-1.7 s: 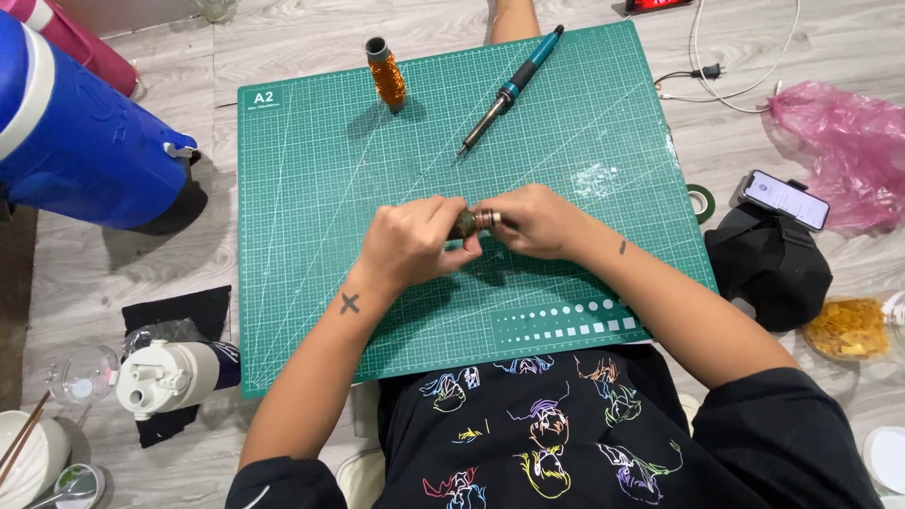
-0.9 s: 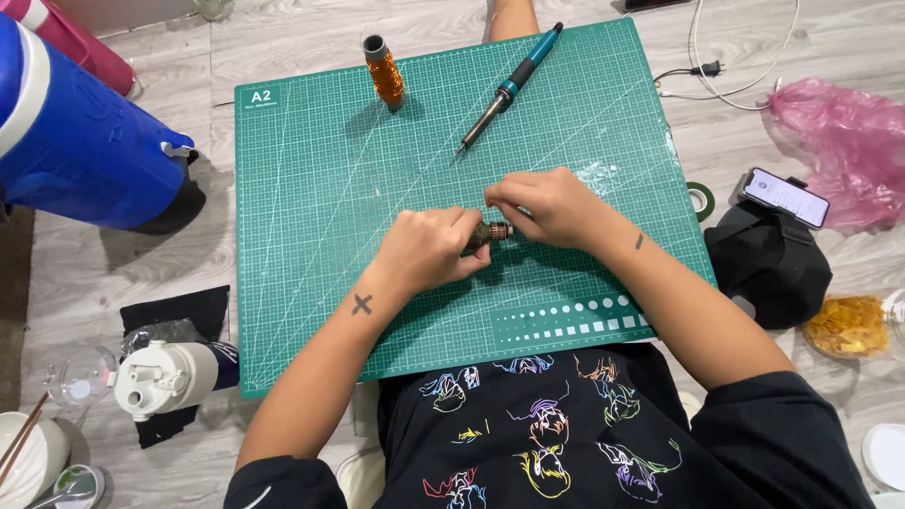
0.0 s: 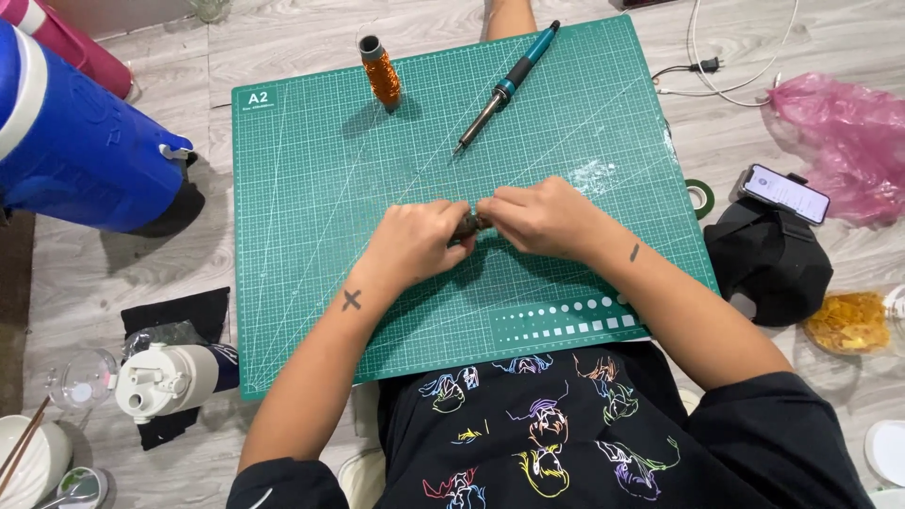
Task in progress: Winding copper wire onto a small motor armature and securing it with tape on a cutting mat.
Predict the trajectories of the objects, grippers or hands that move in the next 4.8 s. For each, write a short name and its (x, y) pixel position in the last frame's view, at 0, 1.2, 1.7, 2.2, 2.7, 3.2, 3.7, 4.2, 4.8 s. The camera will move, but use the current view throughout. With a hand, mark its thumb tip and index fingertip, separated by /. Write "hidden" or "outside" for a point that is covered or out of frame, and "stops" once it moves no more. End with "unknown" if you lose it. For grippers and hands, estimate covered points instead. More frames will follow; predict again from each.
small dark motor armature: (464, 226) (475, 230) (448, 195) (470, 225) (458, 219) (442, 199) (435, 201) (439, 203) (438, 208)
left hand: (464, 244)/(461, 208) (477, 248)/(475, 214) (461, 212)/(451, 178) (475, 245)/(474, 215) (476, 230)/(464, 207) (456, 206)/(457, 197) (451, 208)/(452, 210) (448, 215)/(457, 204) (454, 226)/(452, 210)
right hand: (493, 205)/(487, 209) (498, 189)/(490, 197) (483, 209)/(489, 215) (498, 190)/(489, 193) (490, 216)/(493, 225) (485, 216)/(488, 223) (482, 223)/(483, 229) (481, 225)/(478, 228) (480, 229)/(475, 230)

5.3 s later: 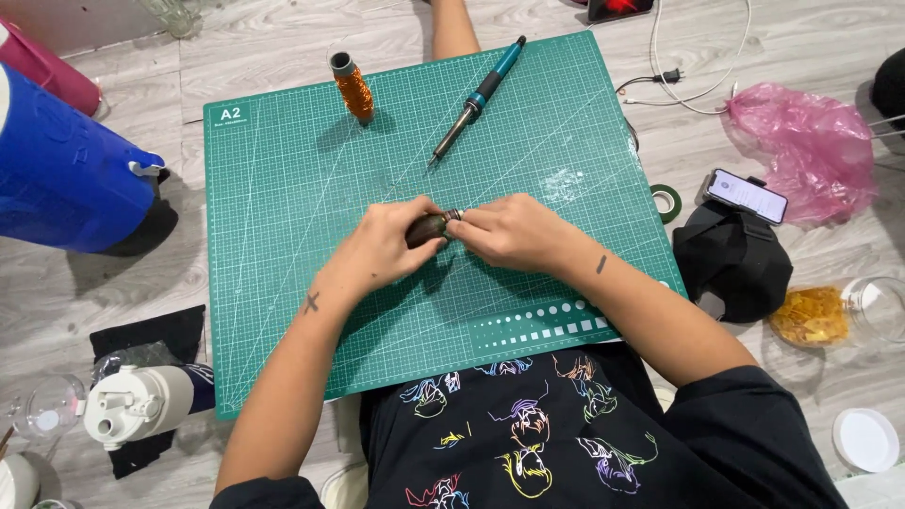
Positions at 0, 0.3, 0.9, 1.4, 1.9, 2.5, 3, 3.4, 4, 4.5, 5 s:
small dark motor armature: (430, 226) (447, 247) (425, 225) (430, 254) (397, 204) (434, 257) (400, 202) (415, 245) (423, 247) (403, 203) (386, 183)
left hand: (435, 246)/(438, 218) (448, 268)/(454, 230) (424, 244)/(428, 214) (431, 277)/(437, 239) (405, 225)/(405, 194) (437, 281)/(448, 238) (408, 224)/(409, 190) (409, 265)/(416, 214) (429, 273)/(442, 235) (421, 221)/(415, 189) (407, 193)/(398, 174)
right hand: (461, 223)/(458, 225) (465, 205)/(463, 209) (452, 230)/(447, 230) (460, 216)/(451, 220) (438, 242)/(432, 247) (455, 209)/(446, 217) (440, 234)/(436, 237) (443, 230)/(442, 236) (447, 221)/(436, 229) (445, 204)/(433, 206) (445, 193)/(427, 178)

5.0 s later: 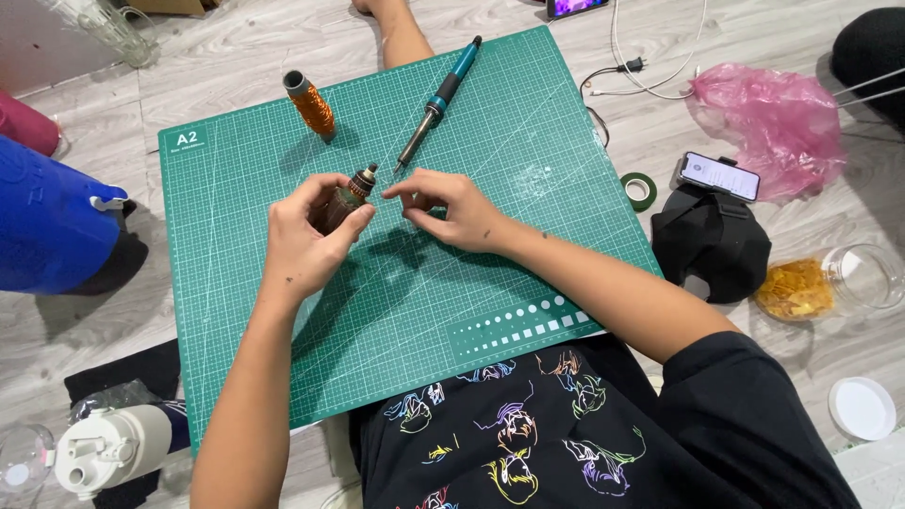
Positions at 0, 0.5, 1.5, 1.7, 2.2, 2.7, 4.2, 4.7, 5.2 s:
small dark motor armature: (345, 201) (337, 193) (336, 196) (340, 197) (340, 206) (377, 252) (336, 263) (324, 250) (311, 235)
left hand: (367, 209)/(356, 191) (357, 200)/(345, 185) (360, 203)/(338, 183) (360, 207)/(343, 185) (355, 221)/(341, 193) (376, 274)/(382, 247) (343, 282)/(340, 244) (334, 269)/(326, 232) (335, 248)/(326, 218)
right hand: (407, 206)/(387, 192) (405, 221)/(371, 192) (401, 217)/(374, 194) (400, 212)/(376, 204) (401, 221)/(393, 226) (392, 226)/(393, 226) (347, 220)/(352, 222) (359, 236)/(350, 240) (359, 227)/(351, 236)

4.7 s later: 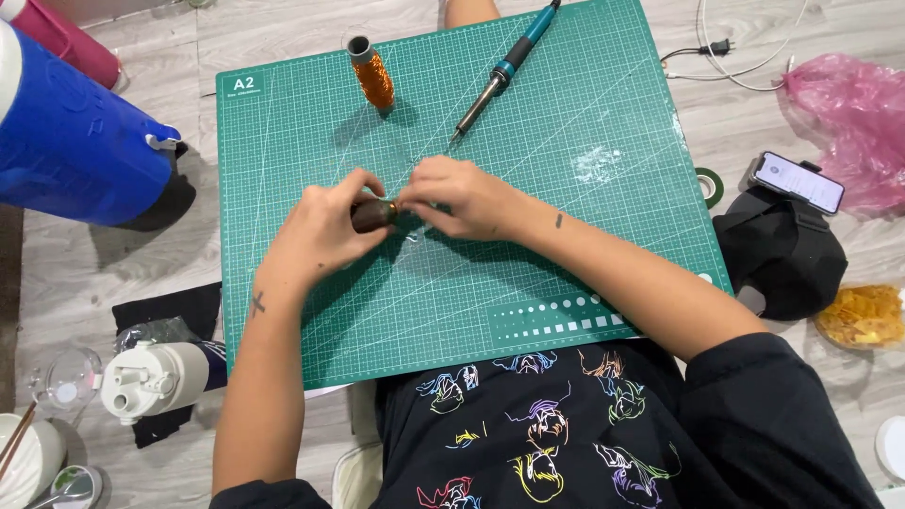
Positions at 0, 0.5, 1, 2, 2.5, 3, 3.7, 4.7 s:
small dark motor armature: (373, 215) (363, 197) (344, 180) (306, 165) (304, 165) (315, 168) (388, 185) (354, 181)
spool of copper wire: (372, 76) (372, 76) (372, 76) (372, 76) (401, 104) (422, 125) (458, 162) (465, 162)
teal soldering iron: (503, 71) (503, 71) (503, 71) hidden hidden (514, 39) (544, 93) (549, 115)
left hand: (381, 235)/(377, 196) (385, 214)/(379, 181) (367, 192)/(355, 166) (327, 171)/(318, 155) (326, 172)/(317, 153) (336, 177)/(327, 156) (400, 180)/(403, 177) (371, 188)/(373, 175)
right hand: (410, 204)/(401, 206) (411, 194)/(402, 202) (499, 98)/(454, 73) unknown

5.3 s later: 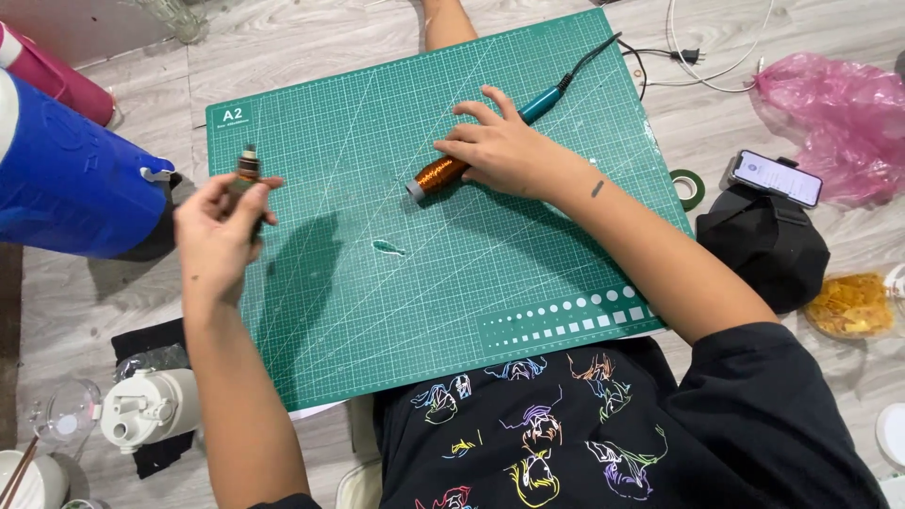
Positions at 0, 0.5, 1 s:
small dark motor armature: (245, 187) (155, 242) (27, 323)
spool of copper wire: (441, 173) (458, 155) (463, 143)
teal soldering iron: (515, 122) (536, 110) (545, 99)
left hand: (264, 190)/(263, 175) (10, 314)/(34, 298) (77, 341)/(88, 292)
right hand: (465, 172)/(437, 144) (485, 149)/(461, 127) (504, 150)/(455, 102)

